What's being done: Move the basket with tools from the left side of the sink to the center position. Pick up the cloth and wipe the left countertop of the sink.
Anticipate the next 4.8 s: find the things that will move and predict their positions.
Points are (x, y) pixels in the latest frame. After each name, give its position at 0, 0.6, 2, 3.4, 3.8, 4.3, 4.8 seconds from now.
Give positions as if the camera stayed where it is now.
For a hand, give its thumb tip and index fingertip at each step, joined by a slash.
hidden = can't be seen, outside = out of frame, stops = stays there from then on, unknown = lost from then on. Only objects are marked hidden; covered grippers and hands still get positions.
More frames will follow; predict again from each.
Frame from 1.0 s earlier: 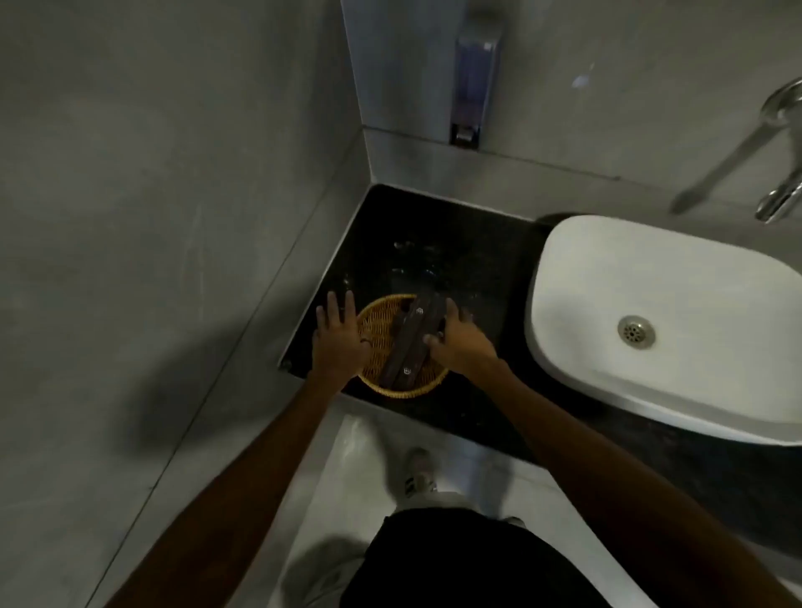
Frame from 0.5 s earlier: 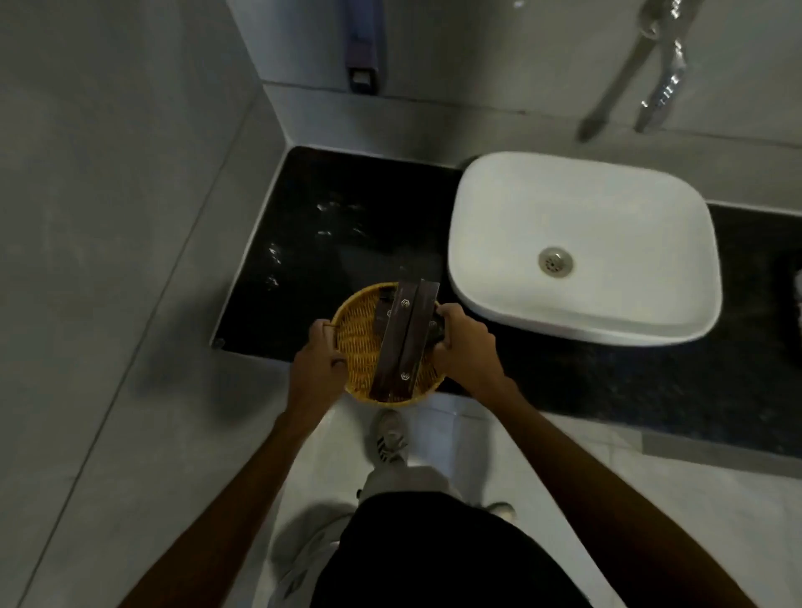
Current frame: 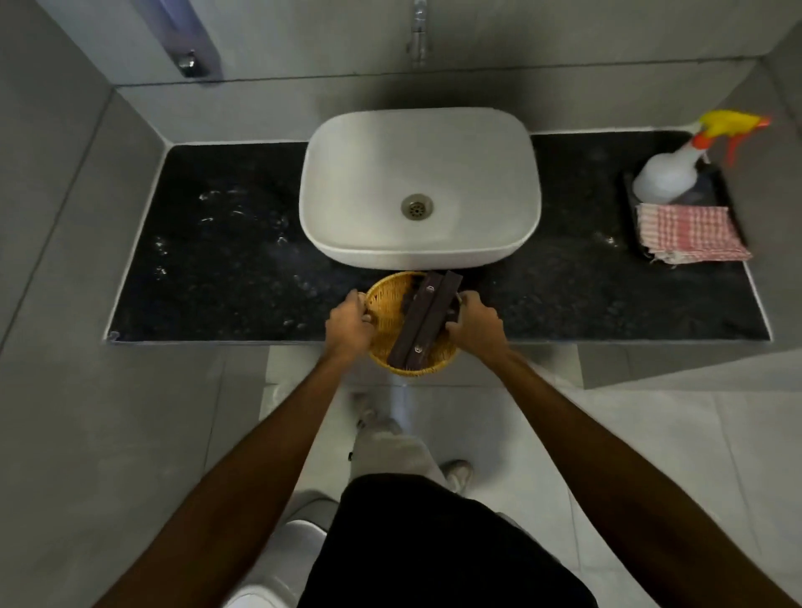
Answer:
red and white checked cloth: (690, 233) (690, 233) (347, 282) (285, 281) (255, 204) (200, 195) (211, 194)
left hand: (365, 320)/(359, 304) (667, 255)/(655, 214) (316, 282)/(319, 269) (238, 277)/(227, 256) (240, 277)/(228, 255) (228, 262)/(213, 242) (243, 212)/(225, 184)
right hand: (447, 325)/(463, 299) (693, 245)/(734, 221) (382, 260)/(376, 237) (268, 266)/(320, 256) (231, 206)/(267, 177) (219, 187)/(240, 165) (265, 228)/(285, 203)

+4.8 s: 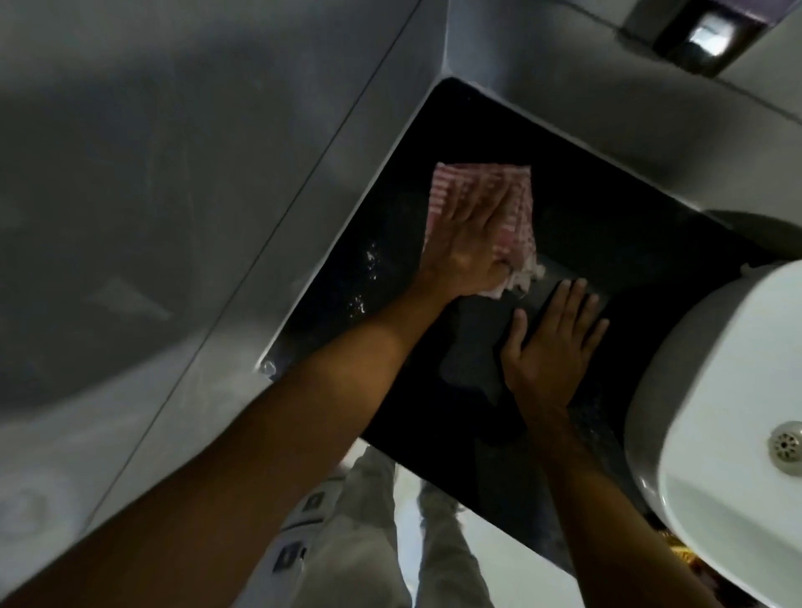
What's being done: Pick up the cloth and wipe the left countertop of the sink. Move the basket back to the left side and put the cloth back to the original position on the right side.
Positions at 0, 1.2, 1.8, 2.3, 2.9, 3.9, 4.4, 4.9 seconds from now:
round wicker basket with toiletries: (689, 558) (689, 558) (689, 558) (689, 558) (689, 558) (630, 549) (445, 394) (444, 401)
red and white checked cloth: (482, 227) (354, 405) (404, 409) (398, 384) (469, 309) (508, 278) (508, 278) (503, 264)
left hand: (503, 266)/(498, 200) (393, 420)/(352, 384) (352, 388)/(378, 376) (452, 412)/(391, 366) (517, 352)/(479, 280) outside/(620, 600) (384, 379)/(394, 345) (481, 256)/(426, 222)
right hand: (526, 317)/(574, 291) (521, 318)/(572, 288) (524, 319)/(572, 290) (524, 316)/(571, 288) (561, 313)/(563, 294) outside (516, 467)/(521, 443) (552, 293)/(548, 310)

